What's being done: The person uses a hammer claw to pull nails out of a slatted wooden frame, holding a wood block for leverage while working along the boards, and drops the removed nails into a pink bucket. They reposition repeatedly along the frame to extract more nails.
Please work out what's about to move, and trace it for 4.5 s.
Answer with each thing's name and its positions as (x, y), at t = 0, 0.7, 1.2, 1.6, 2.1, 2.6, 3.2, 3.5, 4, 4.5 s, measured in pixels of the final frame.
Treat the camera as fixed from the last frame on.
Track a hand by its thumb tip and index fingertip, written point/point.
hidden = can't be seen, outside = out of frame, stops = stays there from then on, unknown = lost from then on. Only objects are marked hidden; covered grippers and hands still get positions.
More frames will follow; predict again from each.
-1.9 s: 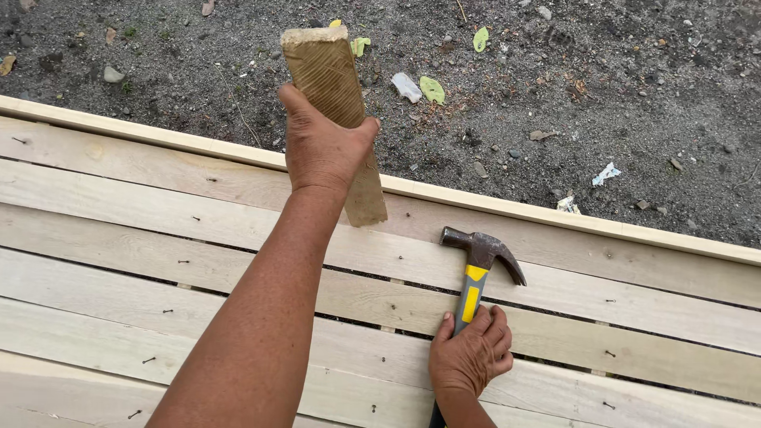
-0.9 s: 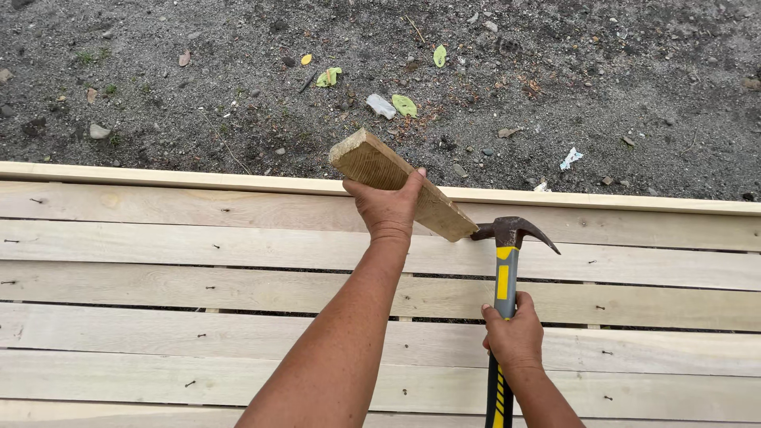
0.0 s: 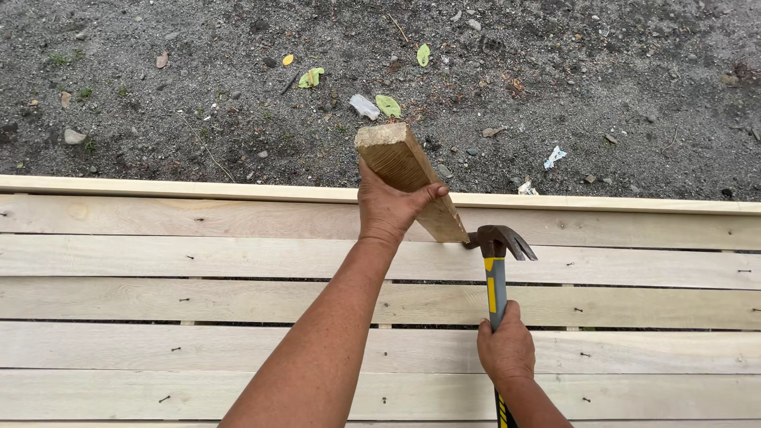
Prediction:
claw hammer with yellow and grey handle: (497, 300) (507, 295) (515, 284) (605, 168) (577, 202) (541, 237) (539, 264) (522, 270) (575, 269) (535, 271)
wedge-shaped wood block: (411, 178) (429, 194) (438, 188) (453, 191) (458, 200) (462, 213) (463, 215) (458, 230) (463, 235) (463, 235)
left hand: (447, 190)/(386, 152) (428, 201)/(405, 163) (445, 193)/(422, 161) (453, 197)/(439, 162) (455, 210)/(444, 179) (458, 226)/(447, 195) (461, 230)/(452, 202) (462, 226)/(453, 189) (415, 236)/(419, 184) (343, 249)/(340, 221)
right hand: (486, 322)/(503, 313) (488, 304)/(497, 309) (499, 289)/(509, 292) (570, 182)/(576, 194) (547, 215)/(567, 230) (519, 256)/(544, 274) (511, 281)/(537, 292) (503, 291)/(527, 307) (525, 293)/(546, 291) (508, 291)/(530, 303)

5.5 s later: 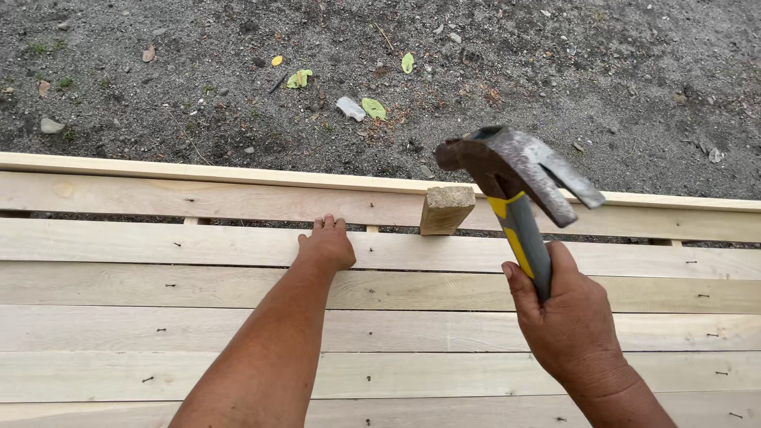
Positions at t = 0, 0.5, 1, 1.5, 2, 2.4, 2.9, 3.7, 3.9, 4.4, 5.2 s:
claw hammer with yellow and grey handle: (529, 250) (553, 244) (520, 252) (515, 272) (434, 240) (416, 241) (430, 232) (419, 240) (423, 228) (428, 260) (431, 282)
wedge-shaped wood block: (446, 210) (446, 210) (446, 210) (446, 210) (446, 210) (446, 210) (446, 210) (446, 210) (446, 210) (446, 210) (430, 207)
left hand: (339, 249)/(337, 218) (342, 238)/(346, 200) (333, 250)/(335, 212) (337, 250)/(339, 211) (360, 262)/(345, 214) (354, 259)/(349, 215) (345, 257)/(347, 216) (352, 264)/(345, 216) (348, 260)/(346, 214) (355, 261)/(344, 216) (422, 206)/(430, 175)
right hand: (506, 260)/(531, 262) (526, 265)/(547, 278) (506, 272)/(529, 289) (496, 293)/(515, 304) (421, 260)/(439, 259) (415, 258)/(433, 260) (423, 248)/(439, 251) (412, 250)/(431, 252) (416, 244)/(435, 248) (420, 268)/(434, 279) (425, 291)/(440, 299)

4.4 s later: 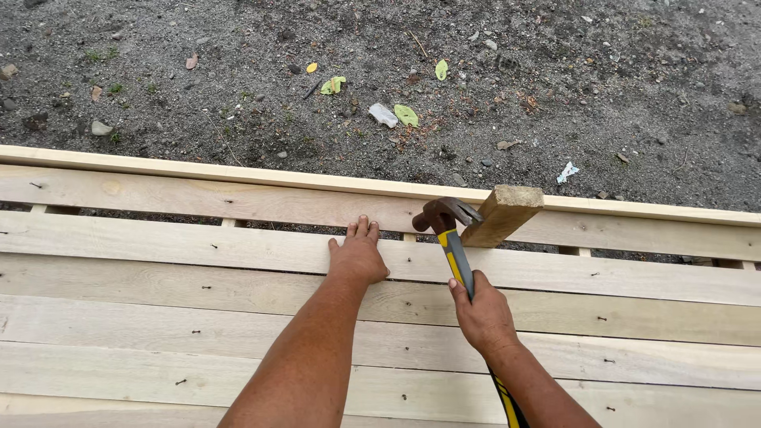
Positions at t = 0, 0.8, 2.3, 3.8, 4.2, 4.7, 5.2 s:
claw hammer with yellow and grey handle: (461, 271) (463, 295) (465, 301) (456, 308) (455, 296) stops
wedge-shaped wood block: (503, 216) (481, 214) (464, 220) (510, 222) (473, 221) (470, 219) (465, 213)
left hand: (384, 269)/(374, 223) (459, 214)/(467, 182) (443, 233)/(449, 202) (492, 235)/(506, 212) (455, 245)/(459, 214) (449, 242)/(455, 211) (444, 235)/(453, 204)
right hand: (452, 279)/(467, 291) (458, 303)/(472, 313) (461, 313)/(474, 315) (449, 313)/(462, 310) (454, 308)/(467, 306) stops

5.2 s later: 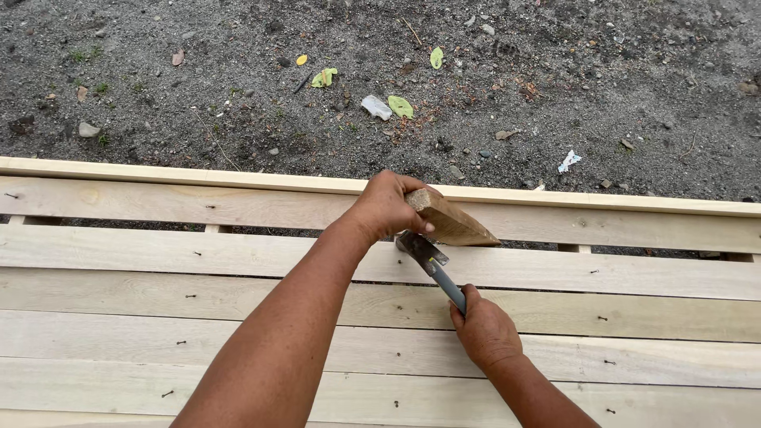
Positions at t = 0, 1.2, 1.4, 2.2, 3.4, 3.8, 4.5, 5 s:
claw hammer with yellow and grey handle: (452, 292) (441, 291) (437, 292) (444, 294) (480, 357) (467, 312) (473, 327) (476, 338)
wedge-shaped wood block: (451, 219) (473, 212) (443, 216) (438, 197) (475, 231) (445, 230) (458, 217) (479, 220)
left hand: (438, 233)/(447, 200) (456, 227)/(458, 192) (419, 221)/(419, 188) (413, 184)/(409, 155) (468, 255)/(477, 215) (426, 247)/(431, 213) (450, 233)/(455, 196) (480, 203)/(476, 193)
right hand: (453, 304)/(463, 299) (438, 300)/(449, 300) (438, 300)/(449, 301) (441, 301)/(451, 301) (478, 352)/(476, 338) (461, 310)/(466, 305) (457, 325)/(474, 330) (441, 235)/(486, 201)

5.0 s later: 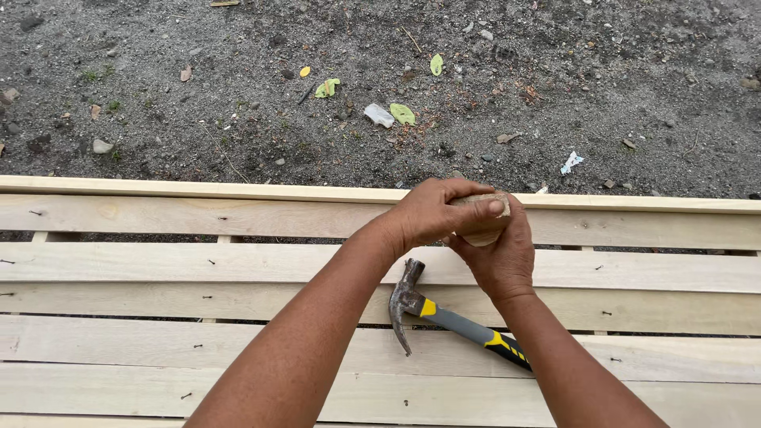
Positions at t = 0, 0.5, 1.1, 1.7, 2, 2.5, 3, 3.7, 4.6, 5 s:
claw hammer with yellow and grey handle: (476, 333) (476, 333) (476, 333) (476, 333) (484, 335) (458, 348) stops
wedge-shaped wood block: (482, 221) (578, 237) (570, 236) (535, 229) stops
pale whitish wooden slat: (410, 263) (410, 263) (410, 263) (410, 263) (391, 266) (381, 266) (388, 262) (387, 246) (393, 254) (395, 254)
left hand: (483, 205)/(479, 196) (382, 299)/(362, 243) (389, 289)/(374, 241) (364, 277)/(310, 249) (351, 282)/(328, 248) (320, 285)/(314, 234) (323, 286)/(319, 236) (327, 277)/(316, 231) (310, 253)/(310, 224) (309, 250)/(310, 226)
right hand: (446, 238)/(489, 203) (579, 216)/(612, 224) (584, 212)/(573, 233) (438, 283)/(453, 297) (406, 298)/(429, 289) (424, 271)/(444, 255) (431, 259)/(433, 257) (426, 256)/(426, 253) (462, 263)/(442, 233) (460, 257)/(440, 232)

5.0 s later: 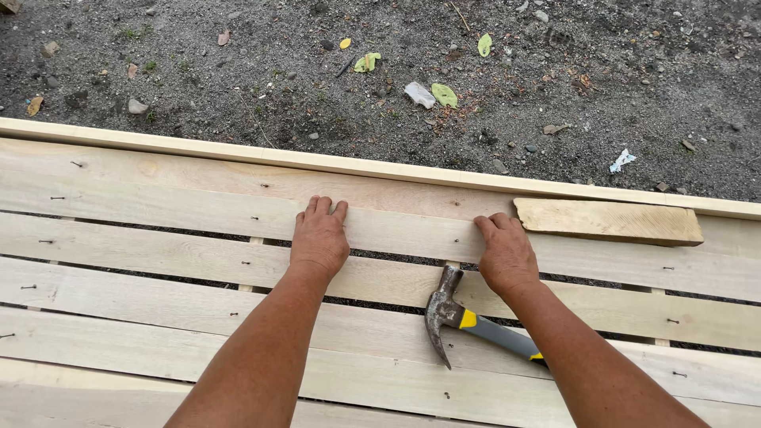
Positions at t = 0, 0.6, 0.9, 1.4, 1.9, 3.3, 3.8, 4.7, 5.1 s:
claw hammer with yellow and grey handle: (521, 346) (521, 346) (521, 346) (521, 346) (521, 346) (521, 346) (521, 346) (526, 342) (466, 265)
pale whitish wooden slat: (442, 238) (441, 238) (437, 236) (437, 236) (437, 236) (440, 241) (441, 242) (438, 240) (389, 234)
tan wooden slat: (422, 284) (422, 284) (422, 284) (397, 281) (403, 285) (419, 286) stops
left hand: (340, 228)/(342, 203) (347, 237)/(342, 206) (348, 251)/(344, 215) (358, 262)/(353, 261) (357, 263)/(357, 258) (372, 225)/(371, 212) (368, 230)/(368, 213) (335, 226)/(337, 199) (344, 231)/(340, 197)
right hand: (497, 249)/(478, 221) (485, 251)/(479, 221) (452, 245)/(465, 240) (408, 285)/(421, 263) (413, 281)/(425, 269) (484, 244)/(467, 218) (481, 252)/(468, 221) (498, 342)/(495, 315) (452, 259)/(457, 260)

